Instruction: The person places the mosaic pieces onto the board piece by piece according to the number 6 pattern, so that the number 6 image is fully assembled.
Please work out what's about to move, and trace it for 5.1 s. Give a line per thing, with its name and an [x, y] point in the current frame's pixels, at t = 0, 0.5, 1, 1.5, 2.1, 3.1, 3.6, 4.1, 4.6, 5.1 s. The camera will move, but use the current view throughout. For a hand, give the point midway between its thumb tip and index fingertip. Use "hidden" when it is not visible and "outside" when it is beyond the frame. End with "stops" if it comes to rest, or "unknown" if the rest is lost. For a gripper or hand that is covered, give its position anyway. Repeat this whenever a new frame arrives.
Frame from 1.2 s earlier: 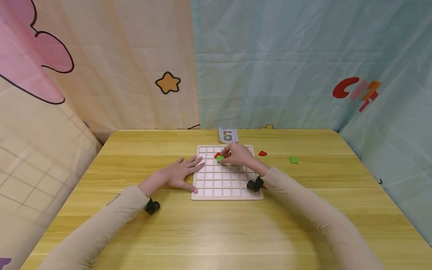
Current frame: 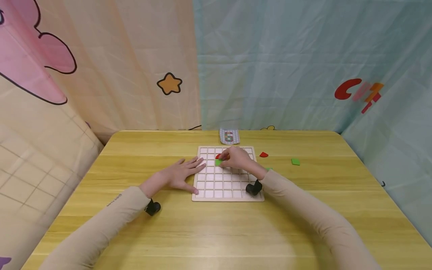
orange square tile: hidden hidden [273, 179] [273, 179] [273, 179] [273, 179] [273, 179] [273, 178] [275, 176] [271, 167]
right hand: [217, 164] [222, 161] [238, 157] [253, 156] [270, 166] [274, 179] [272, 180] [273, 181] [275, 178] [271, 170]

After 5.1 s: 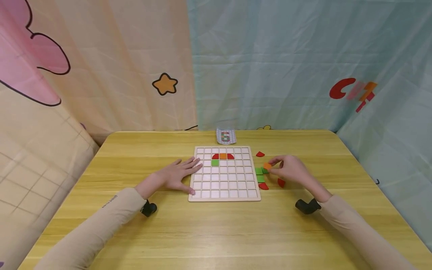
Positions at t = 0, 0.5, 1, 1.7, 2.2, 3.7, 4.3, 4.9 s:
orange square tile: [267, 167] [256, 163] [243, 161] [229, 162] [222, 164] [215, 169] stops
right hand: [267, 169] [255, 166] [243, 164] [228, 165] [220, 166] [213, 171] [216, 171] [223, 167]

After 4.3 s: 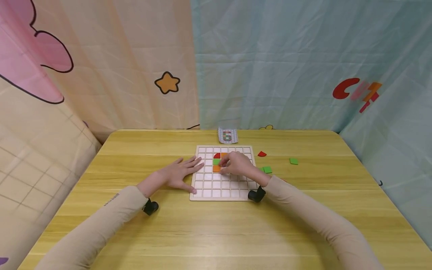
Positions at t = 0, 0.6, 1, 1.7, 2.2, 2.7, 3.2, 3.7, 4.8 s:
green square tile: [267, 170] [267, 170] [267, 170] [267, 170] [267, 170] [267, 170] [267, 170] [267, 170] [253, 163]
right hand: [217, 171] [225, 166] [236, 160] [259, 164] [269, 168] [267, 171] [267, 172] [267, 172] [252, 166]

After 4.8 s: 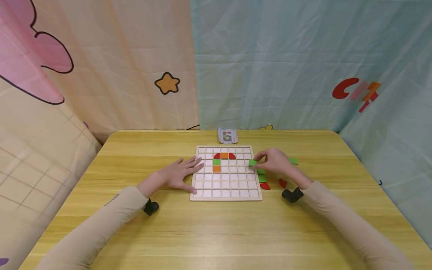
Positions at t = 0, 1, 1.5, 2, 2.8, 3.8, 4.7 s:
green square tile: [252, 163] [231, 164] [225, 168] stops
right hand: [252, 165] [230, 167] [224, 169] [223, 170] [228, 168] [256, 159] [258, 153]

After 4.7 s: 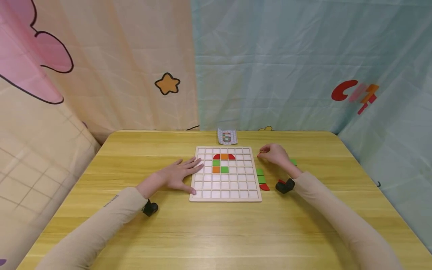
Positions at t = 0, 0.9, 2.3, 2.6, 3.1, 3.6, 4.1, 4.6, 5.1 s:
red quarter-circle tile: [261, 154] [261, 155] [262, 156] [258, 158] [249, 161] [240, 165] [233, 167] stops
right hand: [257, 154] [258, 156] [259, 158] [255, 161] [247, 165] [236, 168] [230, 171] stops

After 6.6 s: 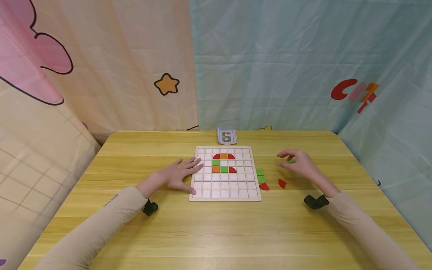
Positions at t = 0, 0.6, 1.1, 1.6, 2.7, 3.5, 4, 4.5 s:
green square tile: [292, 160] [292, 160] [292, 160] [292, 162] [276, 161] [255, 171] [242, 174] [235, 175]
right hand: [277, 160] [291, 159] [292, 162] [292, 163] [277, 163] [255, 174] [240, 177] [234, 177]

